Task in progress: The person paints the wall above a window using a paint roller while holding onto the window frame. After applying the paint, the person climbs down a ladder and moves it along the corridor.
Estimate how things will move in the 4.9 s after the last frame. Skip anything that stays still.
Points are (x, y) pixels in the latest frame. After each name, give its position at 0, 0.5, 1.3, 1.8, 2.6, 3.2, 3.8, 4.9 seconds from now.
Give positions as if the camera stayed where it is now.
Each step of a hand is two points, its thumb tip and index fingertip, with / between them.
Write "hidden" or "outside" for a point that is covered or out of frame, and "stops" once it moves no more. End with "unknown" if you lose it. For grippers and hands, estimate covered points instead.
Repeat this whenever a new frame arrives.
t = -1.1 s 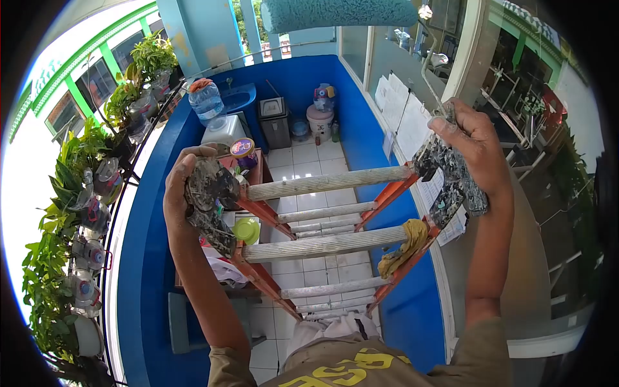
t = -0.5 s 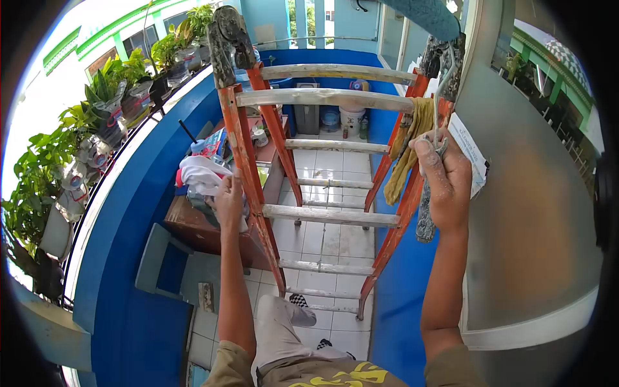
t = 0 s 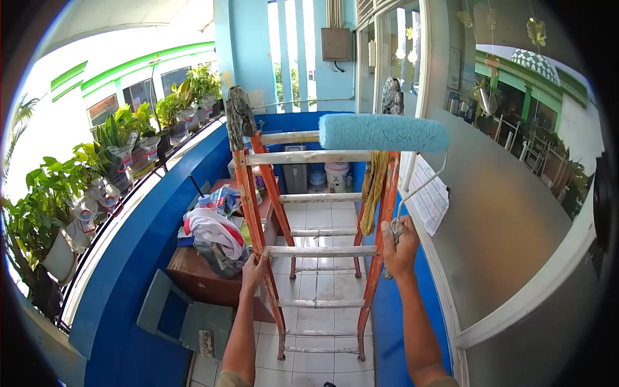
orange folding stepladder: (319, 237) (321, 239) (316, 248) (308, 289) outside outside hidden hidden
light blue paint roller: (384, 134) (396, 159) (388, 156) (398, 200) (442, 353) outside hidden hidden
left hand: (265, 253)/(263, 260) (263, 247)/(265, 263) (253, 258)/(258, 275) (236, 300)/(247, 311) (224, 386)/(236, 380) outside outside outside
right hand: (385, 225)/(390, 234) (377, 221)/(380, 226) (377, 223)/(379, 218) (380, 285)/(387, 269) outside outside outside unknown

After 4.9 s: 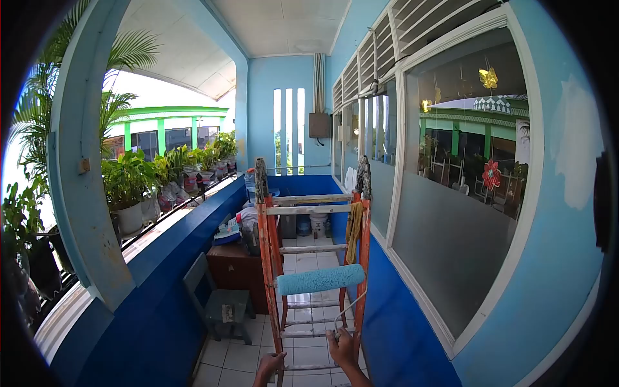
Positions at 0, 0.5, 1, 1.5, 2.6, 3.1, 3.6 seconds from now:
orange folding stepladder: (312, 290) (312, 290) (318, 262) (314, 258) (332, 317) (337, 353) (311, 367)
light blue paint roller: (321, 281) (365, 290) (373, 213) (353, 204) (385, 230) (405, 241) (403, 266)
left hand: (285, 351)/(281, 358) (306, 345)/(297, 348) (267, 283)/(267, 291) (268, 283)/(268, 295) (259, 327)/(262, 341) (260, 346)/(265, 359) (261, 354)/(265, 361)
right hand: (328, 331)/(335, 338) (362, 341)/(365, 348) (366, 261)/(365, 262) (356, 249)/(360, 244) (381, 291)/(388, 278) (397, 310)/(401, 298) (386, 337)/(390, 330)

